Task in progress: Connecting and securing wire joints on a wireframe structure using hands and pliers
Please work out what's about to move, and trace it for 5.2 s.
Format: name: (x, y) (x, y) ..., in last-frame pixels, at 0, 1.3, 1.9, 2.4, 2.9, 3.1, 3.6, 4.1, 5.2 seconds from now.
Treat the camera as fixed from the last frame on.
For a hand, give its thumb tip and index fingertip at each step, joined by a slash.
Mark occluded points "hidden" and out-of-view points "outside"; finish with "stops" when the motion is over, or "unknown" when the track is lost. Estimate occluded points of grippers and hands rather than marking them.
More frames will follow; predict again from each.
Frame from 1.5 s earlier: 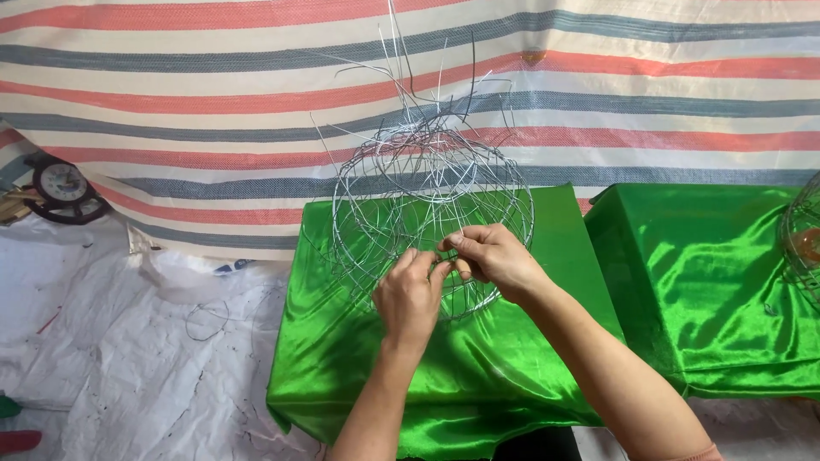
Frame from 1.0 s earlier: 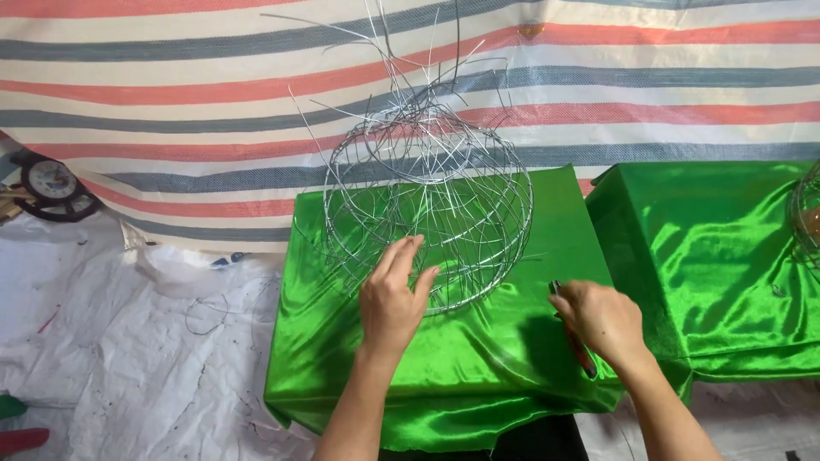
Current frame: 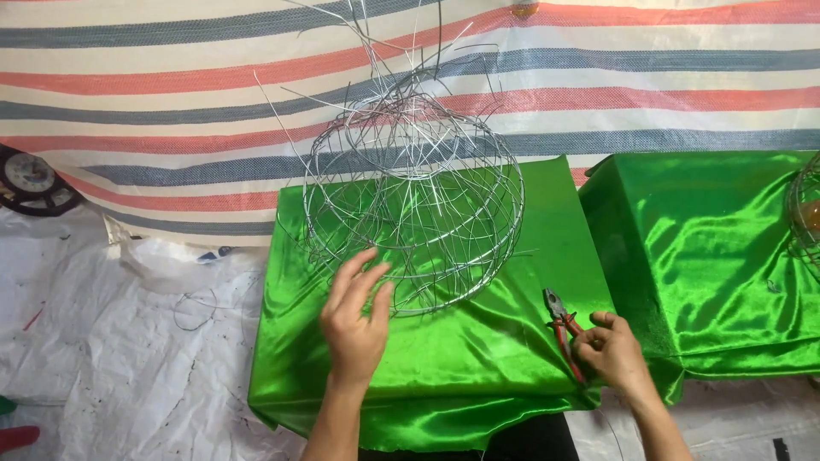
silver wire cage frame: (413, 205) (413, 205) (418, 196) (443, 267) (438, 266) (434, 269) (435, 273) (433, 271) (442, 252)
left hand: (387, 283)/(384, 265) (315, 277)/(290, 264) (314, 265)/(289, 244) (335, 309)/(320, 283) (331, 308)/(316, 273) (340, 310)/(320, 279) (334, 314)/(330, 288) (348, 310)/(337, 279) (345, 288)/(350, 263)
right hand: (577, 346)/(579, 344) (554, 236)/(559, 221) (546, 184)/(552, 168) (584, 251)/(559, 262) (512, 249)/(517, 235) (509, 260)/(507, 234) (493, 243)/(507, 209) (500, 260)/(499, 232) (507, 233)/(505, 221)

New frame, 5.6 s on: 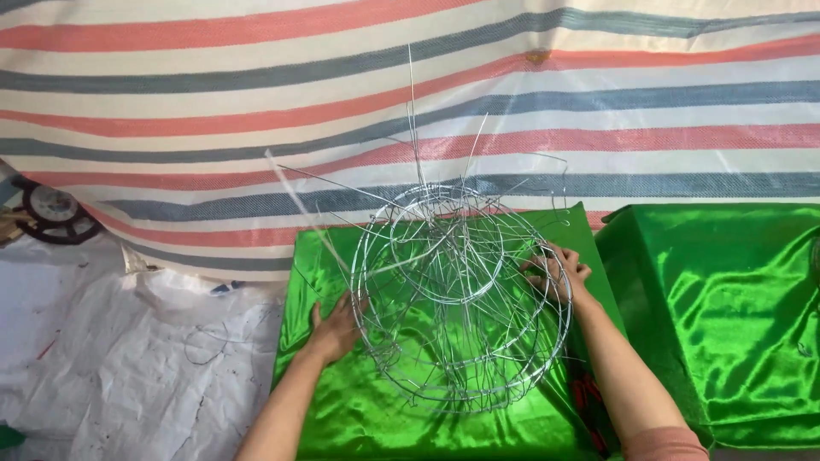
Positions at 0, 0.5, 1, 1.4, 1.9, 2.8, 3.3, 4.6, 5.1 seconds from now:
silver wire cage frame: (460, 295) (456, 288) (466, 280) (453, 294) (450, 323) (452, 334) (439, 301) (444, 274) (445, 292)
left hand: (370, 327)/(369, 303) (355, 331)/(341, 299) (425, 355)/(385, 307) (316, 295)/(317, 245) (355, 241)/(366, 218) (489, 422)/(467, 393) (432, 343)/(445, 336) (304, 319)/(295, 289) (332, 342)/(300, 324)
right hand: (520, 277)/(532, 246) (560, 264)/(569, 251) (587, 249)/(568, 253) (561, 376)/(562, 328) (437, 455)/(492, 404) (524, 445)/(525, 397) (489, 373)/(490, 355) (491, 409)/(499, 384) (459, 395)/(461, 369)

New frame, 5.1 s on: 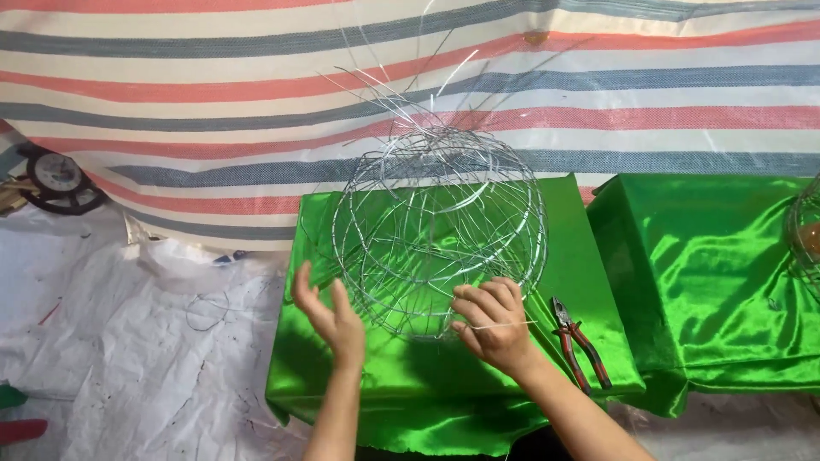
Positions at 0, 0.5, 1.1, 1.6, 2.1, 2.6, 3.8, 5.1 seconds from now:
red and black pliers: (573, 337) (573, 337) (573, 337) (573, 337) (570, 334) (622, 373) (483, 325) (583, 336)
left hand: (334, 280)/(305, 263) (454, 333)/(440, 310) (444, 329)/(436, 317) (431, 326)/(427, 302) (434, 319)/(435, 315) (427, 318)/(428, 319) (430, 319)/(430, 321) (404, 332)/(406, 315)
right hand: (450, 324)/(453, 304) (457, 319)/(456, 312) (452, 334)/(454, 315) (500, 331)/(503, 322) (563, 345)/(574, 350) (629, 391)/(619, 388) (491, 340)/(484, 315) (581, 352)/(599, 356)

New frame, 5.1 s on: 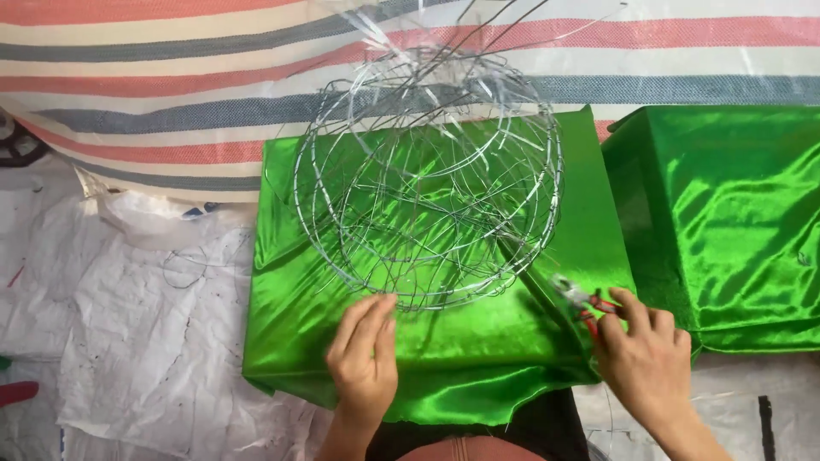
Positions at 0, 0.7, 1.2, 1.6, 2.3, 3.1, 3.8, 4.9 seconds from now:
red and black pliers: (596, 305) (578, 313) stops
left hand: (389, 317)/(390, 298) (431, 343)/(407, 311) (428, 328)/(418, 310) (410, 333)/(400, 320) (394, 328)/(370, 310) (382, 315)/(376, 312) (386, 313)/(364, 308) (389, 320)/(369, 320)
right hand: (592, 321)/(612, 326) (433, 326)/(441, 302) (440, 309)/(445, 322) (437, 307)/(443, 311) (430, 313)/(433, 308) (433, 308)/(437, 310) (451, 339)/(452, 329) (400, 313)/(408, 323)

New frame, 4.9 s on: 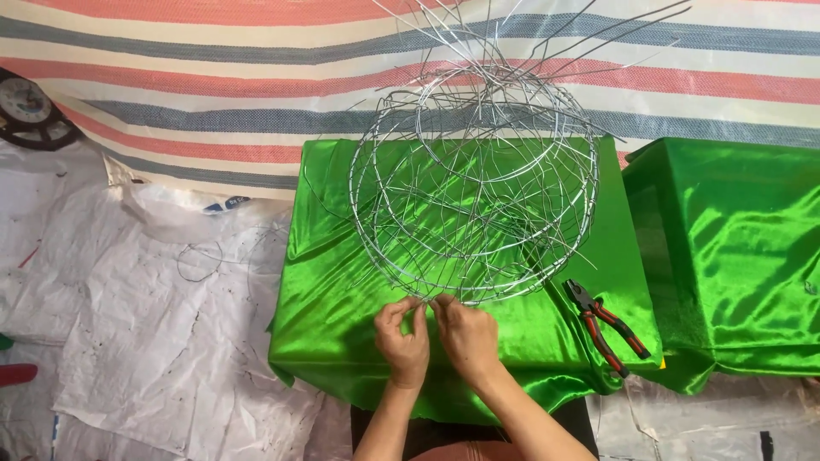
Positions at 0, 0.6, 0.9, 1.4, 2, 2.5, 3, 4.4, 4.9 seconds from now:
left hand: (421, 308)/(404, 305) (430, 307)/(413, 305) (430, 308)/(413, 302) (430, 306)/(409, 296) (425, 316)/(419, 296) (422, 317)/(421, 306) (418, 311)/(416, 301) (409, 228)/(398, 231) (456, 252)/(436, 221)
right hand: (433, 302)/(438, 313) (438, 303)/(441, 306) (439, 302)/(446, 310) (443, 298)/(450, 305) (467, 321)/(465, 306) (488, 333)/(485, 320) (496, 332)/(492, 319) (501, 232)/(482, 240) (502, 233)/(479, 239)

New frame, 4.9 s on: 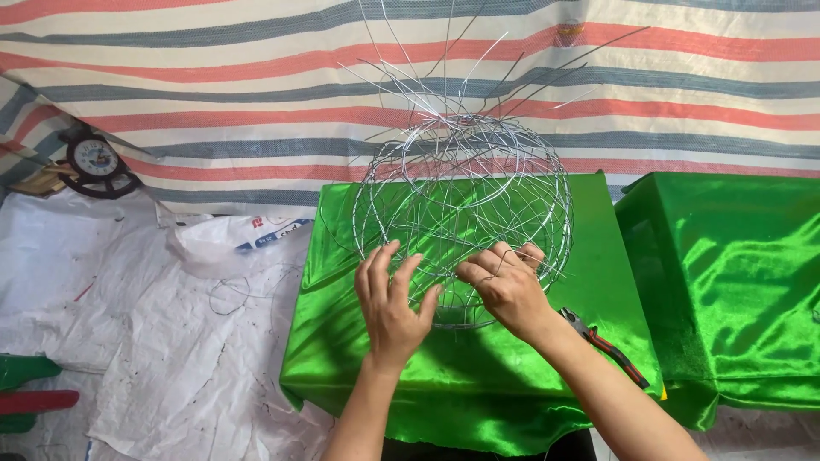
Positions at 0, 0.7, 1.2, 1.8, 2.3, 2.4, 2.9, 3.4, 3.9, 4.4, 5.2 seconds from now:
left hand: (439, 283)/(418, 255) (439, 267)/(429, 260) (434, 264)/(430, 266) (431, 260)/(423, 257) (446, 255)/(425, 267) (449, 253)/(427, 267) (435, 254)/(425, 262) (439, 326)/(439, 317) (469, 350)/(464, 329) (473, 331)/(460, 299) (445, 329)/(442, 294)
right hand: (473, 265)/(455, 271) (475, 264)/(456, 273) (468, 265)/(454, 270) (460, 269)/(459, 275) (461, 267)/(461, 274) (462, 266)/(462, 274) (478, 277)/(457, 270) (508, 311)/(501, 300) (489, 305)/(489, 286) (484, 295)/(481, 277) (582, 350)/(594, 352)

